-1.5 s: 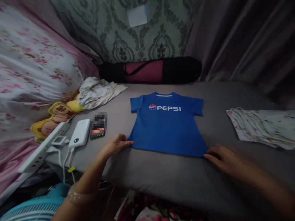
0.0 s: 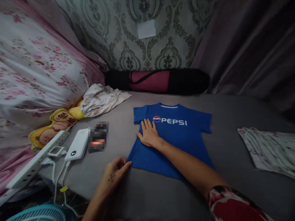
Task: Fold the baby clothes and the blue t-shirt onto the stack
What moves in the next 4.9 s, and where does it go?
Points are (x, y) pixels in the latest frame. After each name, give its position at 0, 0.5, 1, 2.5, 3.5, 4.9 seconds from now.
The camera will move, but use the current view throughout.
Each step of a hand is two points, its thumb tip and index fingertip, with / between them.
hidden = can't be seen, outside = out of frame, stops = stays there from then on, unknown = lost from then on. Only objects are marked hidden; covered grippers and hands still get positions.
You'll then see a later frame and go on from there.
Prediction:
left hand: (132, 161)/(125, 168) (127, 159)/(127, 165) (127, 160)/(127, 165) (129, 160)/(124, 166) (134, 150)/(127, 153) (213, 122)/(209, 123)
right hand: (136, 131)/(142, 121) (149, 110)/(154, 106) (143, 109)/(146, 104) (211, 149)/(208, 147) (211, 164)/(216, 171) (209, 165)/(212, 172)

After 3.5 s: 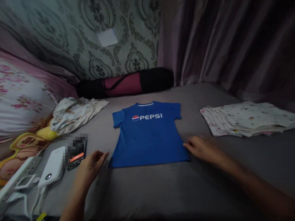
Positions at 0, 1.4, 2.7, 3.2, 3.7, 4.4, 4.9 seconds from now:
blue Pepsi t-shirt: (148, 134) (151, 133) (149, 133) (148, 131) (145, 132) (138, 132) (141, 133)
left hand: (114, 151)/(109, 156) (181, 108)/(179, 110) (150, 104)/(151, 105) (152, 105)/(149, 104) unknown
right hand: (181, 142)/(186, 147) (181, 144)/(185, 149) (174, 156)/(163, 149) (169, 158)/(162, 154) (157, 143)/(157, 130) (155, 144)/(152, 137) (149, 107)/(154, 102)

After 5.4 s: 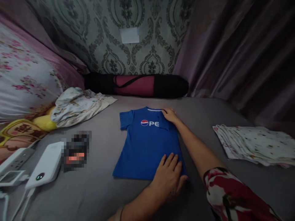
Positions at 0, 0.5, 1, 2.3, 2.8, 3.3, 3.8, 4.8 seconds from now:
left hand: (187, 177)/(183, 162) (184, 176)/(182, 162) (184, 176)/(182, 162) (182, 174)/(181, 163) (156, 146)/(157, 142) (128, 140)/(126, 138) (124, 147)/(121, 148) (130, 150)/(128, 153)
right hand: (163, 110)/(161, 109) (161, 114)/(158, 111) (159, 112)/(158, 112) (162, 114)/(164, 110) (163, 118)/(163, 113) (167, 138)/(169, 128) (164, 165)/(162, 147) (121, 118)/(120, 117)

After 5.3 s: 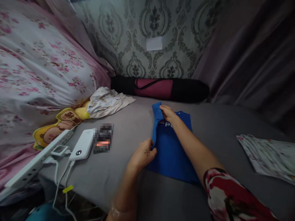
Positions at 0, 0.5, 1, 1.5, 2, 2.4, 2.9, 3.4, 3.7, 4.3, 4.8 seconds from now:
left hand: (155, 149)/(155, 149) (163, 152)/(162, 151) (164, 149)/(163, 156) (169, 169)/(167, 145) (167, 162)/(168, 149) (152, 136)/(153, 136) (146, 133)/(147, 132) (149, 134)/(150, 132) (168, 157)/(165, 144) (163, 179)/(165, 165) (151, 170)/(168, 168)
right hand: (158, 107)/(158, 107) (167, 117)/(170, 113) (171, 117)/(168, 115) (153, 115)/(155, 111) (156, 117)/(158, 112) (158, 117)/(159, 113) (149, 138)/(152, 129) (154, 158)/(155, 143) (183, 164)/(185, 148) (202, 191)/(193, 178) (210, 187)/(191, 175)

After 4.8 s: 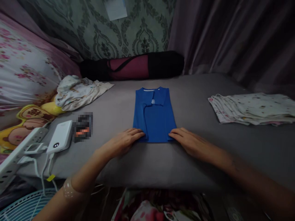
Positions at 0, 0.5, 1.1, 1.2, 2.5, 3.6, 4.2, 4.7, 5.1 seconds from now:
blue Pepsi t-shirt: (154, 114) (154, 114) (153, 108) stops
left hand: (132, 141)/(147, 136) (135, 135)/(143, 132) (137, 116)/(137, 117) (137, 117)/(136, 115) (148, 124)/(148, 115) (122, 109)/(128, 108) (144, 124)/(145, 115) (142, 124)/(144, 116) (148, 129)/(150, 117)
right hand: (182, 141)/(167, 136) (181, 137)/(168, 131) (172, 117)/(172, 111) (173, 118)/(172, 112) (162, 127)/(153, 119) (132, 126)/(125, 119) (159, 120)/(155, 111) (167, 114)/(162, 114) (158, 123)/(154, 113)

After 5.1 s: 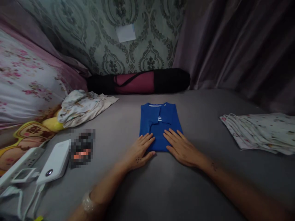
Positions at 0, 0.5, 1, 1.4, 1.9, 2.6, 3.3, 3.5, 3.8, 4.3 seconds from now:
blue Pepsi t-shirt: (160, 127) (161, 126) (161, 124) (163, 138) (163, 141) (162, 133) stops
left hand: (155, 154)/(157, 139) (154, 147)/(156, 146) (148, 146)/(154, 141) (137, 163)/(151, 156) (144, 140)/(144, 141) (144, 123)/(143, 124) (143, 123)/(142, 124) (143, 123)/(141, 124) (143, 123)/(142, 124) (146, 123)/(144, 123)
right hand: (167, 147)/(162, 134) (173, 152)/(167, 141) (180, 142)/(172, 137) (194, 167)/(179, 159) (185, 139)/(181, 138) (177, 121)/(180, 123) (178, 121)/(180, 125) (179, 120)/(180, 124) (179, 121)/(180, 124) (178, 121)/(176, 120)

